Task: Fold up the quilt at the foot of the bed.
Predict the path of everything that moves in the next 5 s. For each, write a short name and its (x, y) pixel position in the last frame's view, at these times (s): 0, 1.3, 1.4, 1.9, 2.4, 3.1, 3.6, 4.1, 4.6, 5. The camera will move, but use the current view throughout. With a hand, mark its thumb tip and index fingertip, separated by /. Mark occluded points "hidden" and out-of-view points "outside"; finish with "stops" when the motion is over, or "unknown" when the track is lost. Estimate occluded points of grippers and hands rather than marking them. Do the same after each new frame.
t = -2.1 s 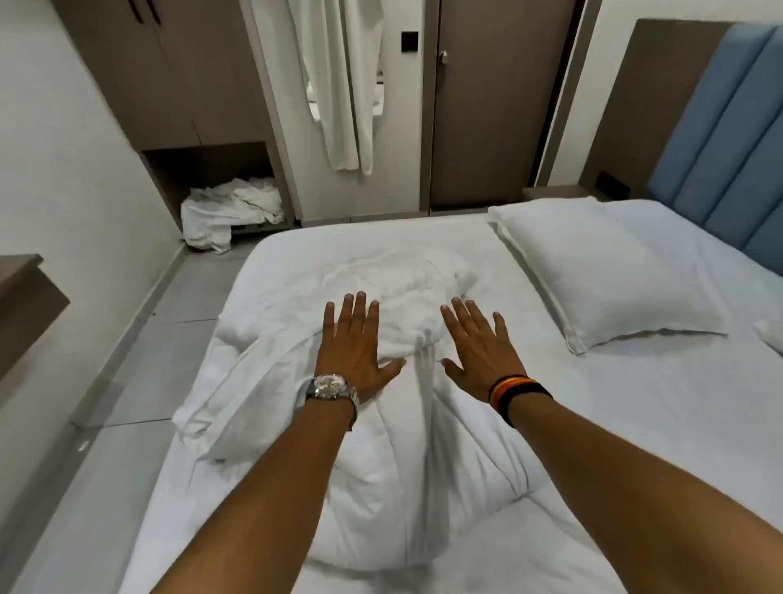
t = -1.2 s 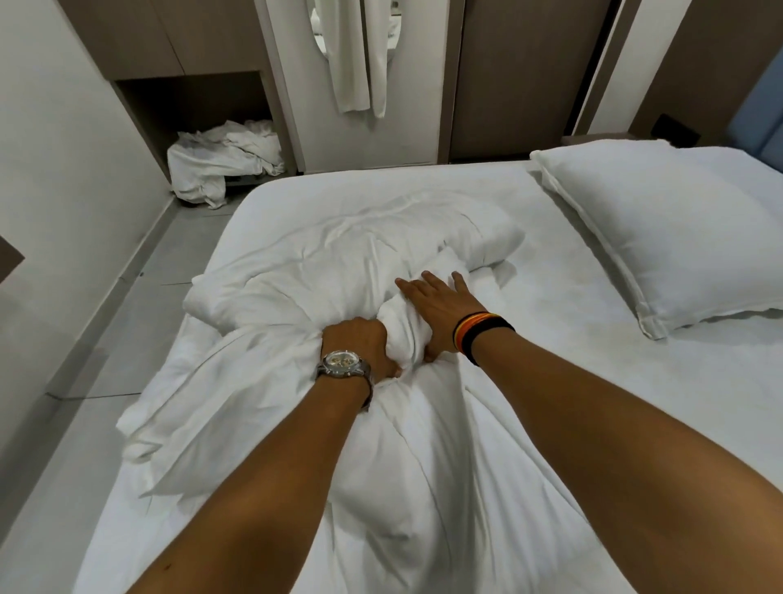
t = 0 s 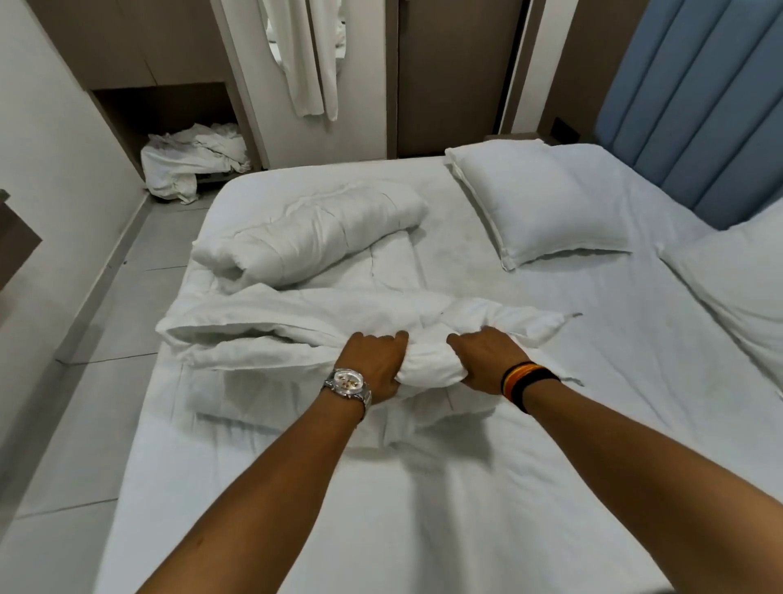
white quilt: (355, 306) (360, 440) (361, 446) (342, 446) (316, 463) (295, 482) (300, 458) (343, 443) (344, 496) (350, 489)
left hand: (393, 373)/(400, 335) outside outside outside outside outside (456, 578)/(454, 515) (504, 593)/(518, 561) outside outside
right hand: (462, 367)/(460, 351) outside outside outside outside outside outside/(546, 549) outside outside outside

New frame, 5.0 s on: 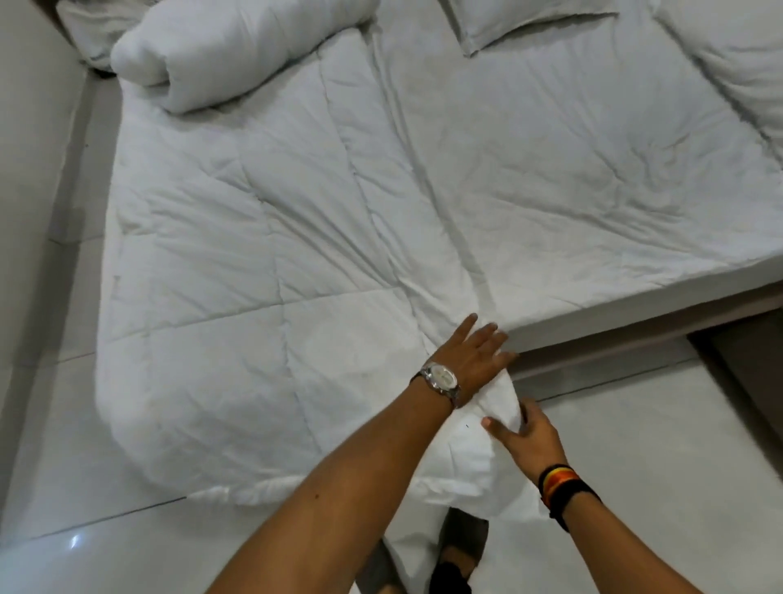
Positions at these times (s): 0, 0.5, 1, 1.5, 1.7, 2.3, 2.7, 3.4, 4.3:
white quilt: (275, 233) (251, 243) (217, 273) (168, 246) (170, 223) (198, 191) (187, 166) (232, 150) (272, 124)
left hand: (468, 372)/(504, 346) (190, 411)/(149, 400) (129, 425)/(131, 432) (85, 413)/(67, 383) (65, 360)/(77, 329) (130, 233)/(111, 232) (115, 229)/(111, 231) (170, 199)/(186, 174) (243, 156)/(261, 135)
right hand: (483, 418)/(503, 404) (294, 399)/(296, 345) (164, 440)/(158, 383) (116, 411)/(129, 361) (115, 358)/(151, 316) (129, 297)/(182, 277) (120, 252)/(172, 242) (225, 193)/(264, 187) (307, 121)/(341, 124)

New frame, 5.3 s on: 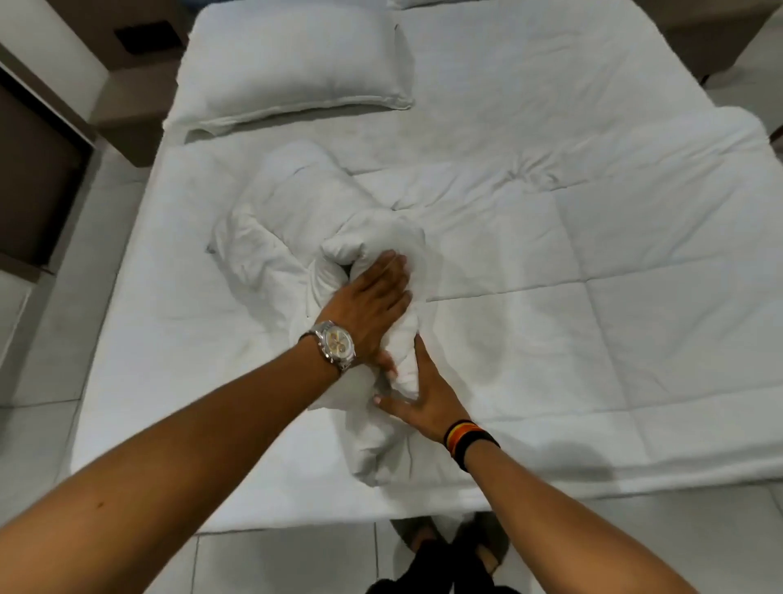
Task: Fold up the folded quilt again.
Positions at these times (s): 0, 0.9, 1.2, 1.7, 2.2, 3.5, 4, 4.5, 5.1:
white quilt: (477, 282) (303, 342) (296, 351) (252, 348) (242, 372) (78, 335) (164, 281) (130, 283) (72, 297)
left hand: (390, 370)/(401, 284) (105, 443)/(102, 447) (89, 549)/(105, 534) (100, 364)/(114, 323) (69, 412)/(81, 396) (61, 246)/(82, 223) (136, 211)/(178, 206) (87, 234)/(124, 235) (51, 247)/(106, 239)
right hand: (374, 393)/(410, 325) (201, 505)/(182, 451) (193, 558)/(196, 511) (182, 503)/(241, 534) (174, 535)/(228, 557) outside (35, 439)/(13, 518) (100, 251)/(140, 269) (28, 273)/(81, 287)

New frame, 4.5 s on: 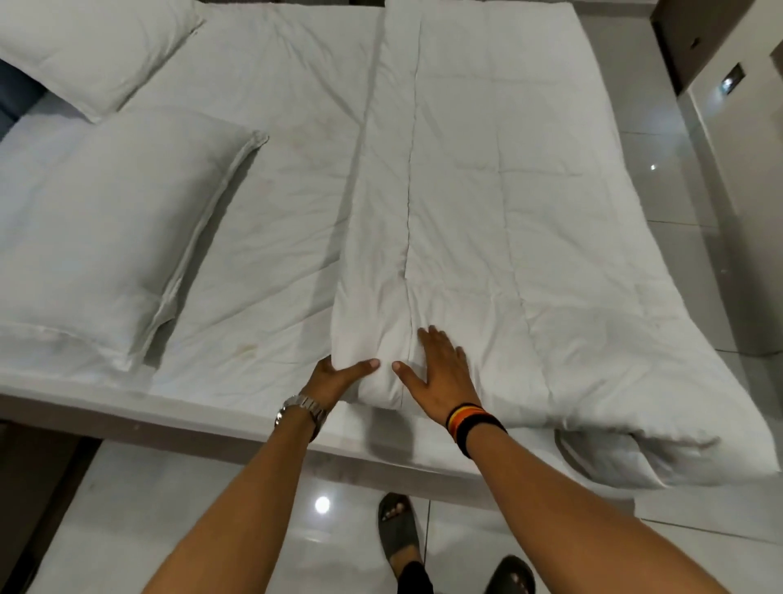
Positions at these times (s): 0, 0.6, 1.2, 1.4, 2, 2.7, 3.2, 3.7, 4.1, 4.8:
white quilt: (514, 233) (533, 272) (515, 302) (529, 354) (523, 340) (546, 387) (549, 420) (544, 380) (600, 412) (606, 382)
left hand: (381, 359)/(365, 353) (414, 368)/(368, 370) (384, 464)/(377, 441) (337, 475)/(344, 477) (334, 530)/(350, 534) (507, 569)/(466, 534) outside/(417, 587) outside/(493, 535) outside/(547, 568) outside
right hand: (399, 360)/(425, 327) (446, 403)/(452, 373) (433, 434)/(440, 400) (434, 478)/(432, 430) (536, 515)/(549, 467) (492, 551)/(478, 489) (493, 563)/(472, 506) (551, 539)/(533, 496) (619, 549)/(578, 495) (766, 553)/(753, 515)

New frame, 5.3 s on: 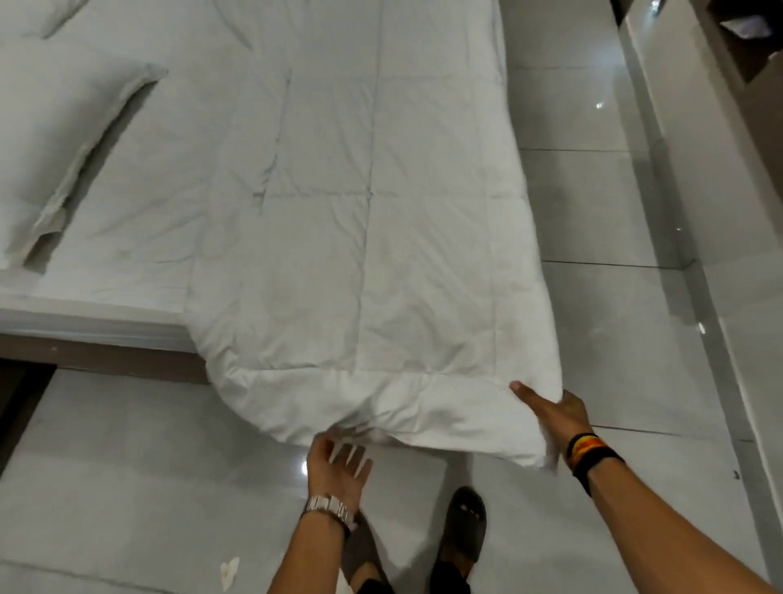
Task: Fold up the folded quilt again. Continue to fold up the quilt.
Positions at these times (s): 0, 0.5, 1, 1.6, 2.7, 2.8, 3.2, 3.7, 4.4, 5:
white quilt: (367, 202) (351, 229) (334, 217) (351, 235) (348, 247) (348, 247) (348, 267) (331, 241) (270, 65) (333, 94)
left hand: (340, 429)/(351, 428) (243, 335)/(197, 333) (222, 340)/(207, 340) (271, 392)/(285, 402) (224, 381)/(266, 371) (221, 377)/(268, 360) (225, 376)/(261, 359) (185, 399)/(208, 390) (84, 135)/(99, 135) (251, 105)/(251, 115)
right hand: (512, 388)/(524, 390) (470, 362)/(531, 368) (336, 353)/(390, 333) (418, 366)/(403, 374) (493, 392)/(462, 374) (492, 393)/(460, 374) (488, 392)/(461, 377) (493, 398)/(503, 405) (511, 102)/(547, 118) (401, 110)/(436, 111)

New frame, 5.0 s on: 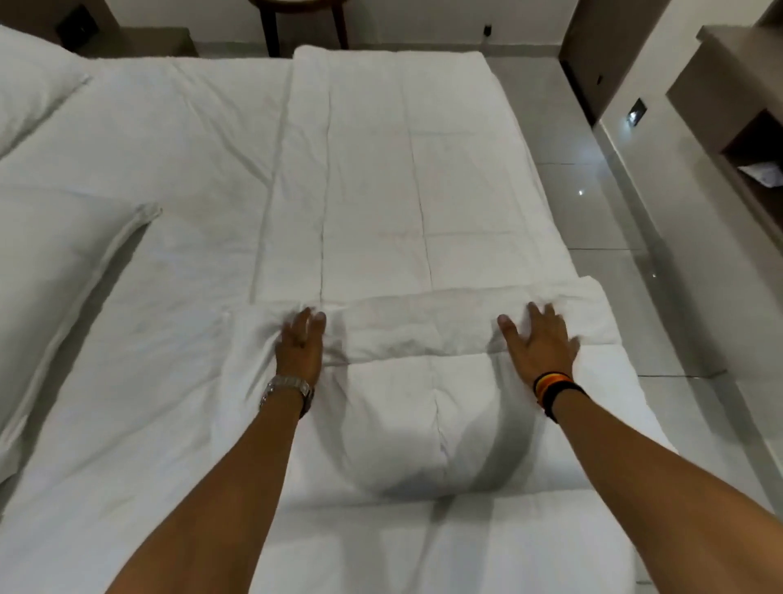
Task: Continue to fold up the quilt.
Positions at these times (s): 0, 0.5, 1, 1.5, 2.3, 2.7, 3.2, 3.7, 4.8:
white quilt: (416, 294) (428, 282) (441, 299) (442, 304) (428, 182) (415, 199) (413, 199) (413, 198) (412, 246)
left hand: (319, 315)/(308, 310) (355, 363)/(331, 336) (324, 439)/(262, 476) (329, 435)/(258, 460) (336, 167)/(301, 147) (375, 222)/(360, 203) (372, 231)/(352, 212) (350, 231)/(285, 238) (273, 325)/(207, 293)
right hand: (504, 319)/(534, 308) (501, 357)/(523, 329) (578, 425)/(633, 434) (571, 423)/(628, 422) (534, 169)/(562, 145) (487, 218)/(502, 201) (496, 225)/(518, 212) (498, 223)/(555, 229) (565, 319)/(618, 296)

